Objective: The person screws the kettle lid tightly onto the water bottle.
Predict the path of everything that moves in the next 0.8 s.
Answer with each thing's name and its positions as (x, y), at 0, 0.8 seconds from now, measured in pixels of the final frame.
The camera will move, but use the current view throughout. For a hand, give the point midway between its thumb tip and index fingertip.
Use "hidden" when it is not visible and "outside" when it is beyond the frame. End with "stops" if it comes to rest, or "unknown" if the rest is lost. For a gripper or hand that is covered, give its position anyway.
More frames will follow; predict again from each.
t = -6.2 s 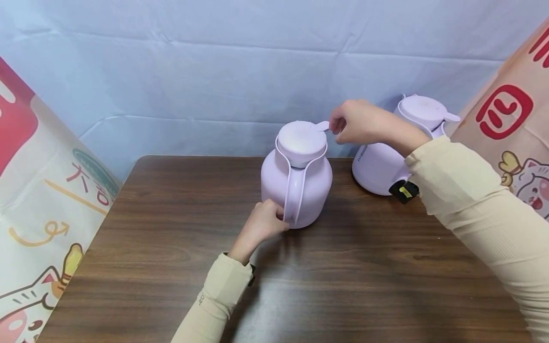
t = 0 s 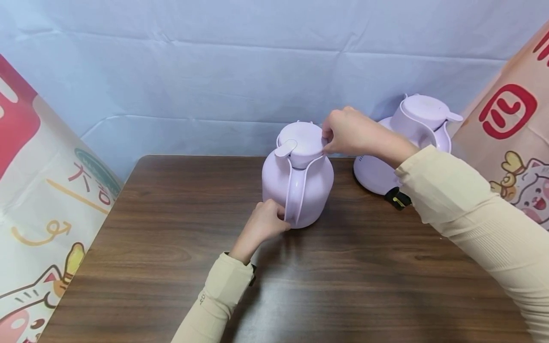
right hand: (333, 150) (326, 135)

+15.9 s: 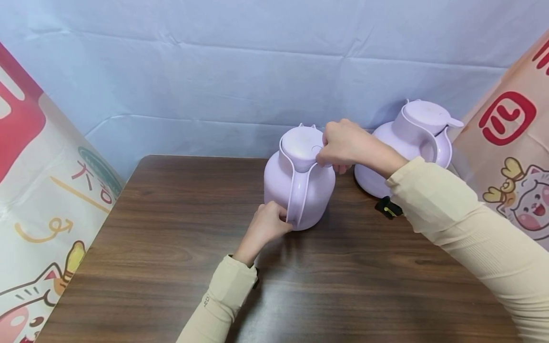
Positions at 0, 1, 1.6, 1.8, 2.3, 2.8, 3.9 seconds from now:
right hand: (333, 161) (327, 161) (324, 162) (323, 163) (320, 162) (320, 164) (318, 169)

